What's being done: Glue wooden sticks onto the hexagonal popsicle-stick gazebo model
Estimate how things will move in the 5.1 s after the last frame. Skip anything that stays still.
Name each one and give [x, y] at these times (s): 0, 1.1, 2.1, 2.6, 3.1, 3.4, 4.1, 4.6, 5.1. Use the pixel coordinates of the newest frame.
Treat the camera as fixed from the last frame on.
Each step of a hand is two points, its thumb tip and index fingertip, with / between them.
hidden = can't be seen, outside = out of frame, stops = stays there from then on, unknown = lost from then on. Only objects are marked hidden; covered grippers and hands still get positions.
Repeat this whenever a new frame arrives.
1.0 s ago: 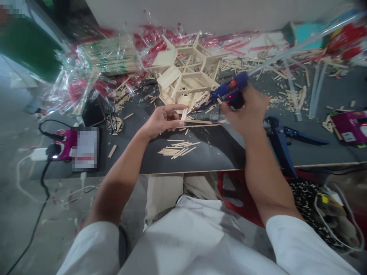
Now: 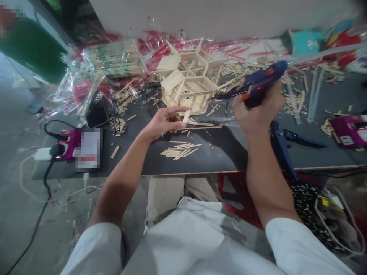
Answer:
blue hot glue gun: [258, 82] [236, 90] [265, 78] [242, 100] stops
small panel of glued wooden sticks: [186, 117] [186, 118] [181, 112] [172, 115] [167, 112] [162, 106] [136, 94] [152, 105] [183, 117]
left hand: [188, 129]/[191, 111] [188, 128]/[193, 113] [181, 123]/[188, 108] [171, 129]/[176, 109] [168, 127]/[171, 108] [161, 117]/[167, 103] [130, 94]/[151, 90] [152, 117]/[159, 99] [186, 130]/[185, 114]
right hand: [235, 101]/[250, 85] [226, 106]/[228, 96] [247, 95]/[257, 83] [237, 107]/[244, 103] [168, 141]/[162, 134] [164, 137]/[160, 126] [155, 131]/[153, 129] [185, 129]/[177, 125] [192, 119]/[190, 107]

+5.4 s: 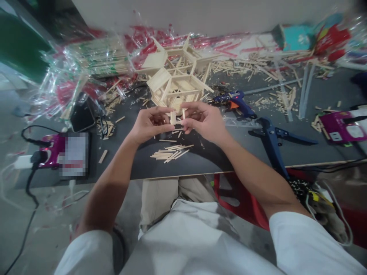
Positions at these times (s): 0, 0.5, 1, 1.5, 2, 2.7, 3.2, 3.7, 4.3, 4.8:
short wooden stick: [183, 115] [179, 119] [178, 118] [177, 118] [177, 118] [177, 120] [177, 118] [177, 120] [176, 116] [174, 118]
left hand: [176, 132]/[174, 113] [177, 133]/[176, 117] [177, 131]/[176, 116] [177, 131]/[175, 114] [178, 130]/[175, 114] [177, 130]/[177, 115] [176, 128]/[176, 113] [178, 128]/[176, 114] [177, 127]/[171, 114] [177, 126]/[166, 117]
right hand: [177, 122]/[177, 108] [173, 126]/[173, 114] [175, 129]/[174, 110] [178, 126]/[174, 112] [179, 125]/[174, 114] [179, 127]/[173, 116] [179, 126]/[175, 113] [179, 126]/[174, 115] [179, 128]/[177, 114] [178, 125]/[178, 120]

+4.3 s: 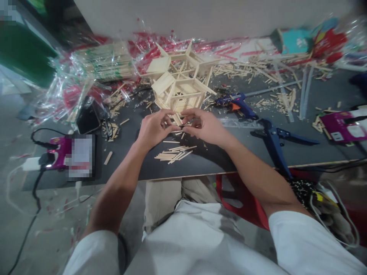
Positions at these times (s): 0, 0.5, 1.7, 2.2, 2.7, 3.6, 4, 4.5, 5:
left hand: [180, 128]/[175, 116] [181, 128]/[170, 118] [182, 127]/[172, 113] [172, 123]/[174, 121] [174, 127]/[175, 121] [177, 129]/[176, 126] [177, 130]/[178, 126] [177, 130]/[177, 126] [176, 127]/[177, 127]
right hand: [182, 129]/[180, 116] [182, 127]/[181, 121] [182, 127]/[184, 124] [182, 132]/[182, 125] [178, 132]/[176, 123] stops

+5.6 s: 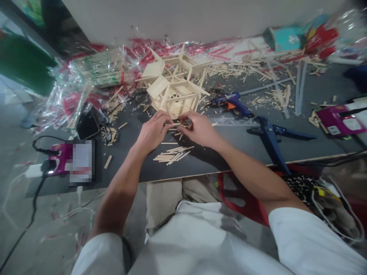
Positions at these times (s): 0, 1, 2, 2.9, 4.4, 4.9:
blue hot glue gun: [232, 100] [232, 100] [232, 100] [232, 100] [236, 93] [244, 79]
left hand: [171, 124]/[172, 126] [168, 121]/[168, 122] [174, 118]/[166, 120] [179, 127]/[173, 125] [173, 124]/[175, 118] [174, 123]/[174, 117]
right hand: [178, 129]/[177, 121] [182, 127]/[180, 125] [183, 123]/[184, 121] [175, 127]/[177, 121] [231, 104]/[238, 101] [231, 92]/[237, 85]

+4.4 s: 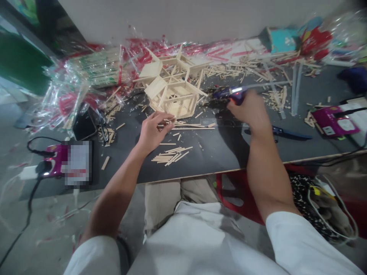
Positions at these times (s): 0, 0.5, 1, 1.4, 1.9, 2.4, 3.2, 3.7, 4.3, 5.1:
blue hot glue gun: [234, 94] [242, 81] [226, 90] [213, 98] [214, 96] [215, 96] [217, 94] [221, 98] [225, 103] [225, 103]
tiny wooden stick piece: hidden hidden hidden [207, 108] [208, 107] [208, 105] [209, 104] hidden hidden [184, 126]
right hand: [229, 105]/[237, 102] [229, 93]/[235, 86] unknown

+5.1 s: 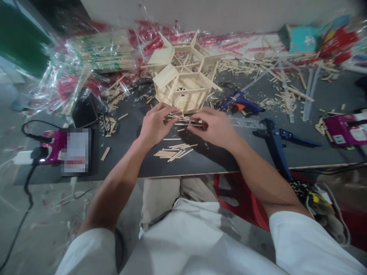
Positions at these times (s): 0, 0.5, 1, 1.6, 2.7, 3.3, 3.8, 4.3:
small panel of glued wooden sticks: [177, 115] [182, 118] [181, 119] [183, 120] [182, 122] [182, 120] [180, 116] [182, 119]
tiny wooden stick piece: [190, 121] [188, 117] [188, 118] [189, 119] [189, 121] [188, 120] [174, 114] [175, 115]
left hand: [176, 118]/[179, 112] [180, 122]/[184, 116] [181, 123]/[184, 117] [183, 124]/[184, 117] [182, 124]/[184, 117] [182, 123]/[184, 117] [188, 125]/[186, 116] [190, 128]/[187, 120]
right hand: [188, 128]/[189, 124] [187, 123]/[186, 116] [186, 124]/[186, 117] [187, 126]/[187, 116] [188, 126]/[187, 120] [188, 126]/[188, 114] [185, 127]/[186, 116] [190, 122]/[191, 127]

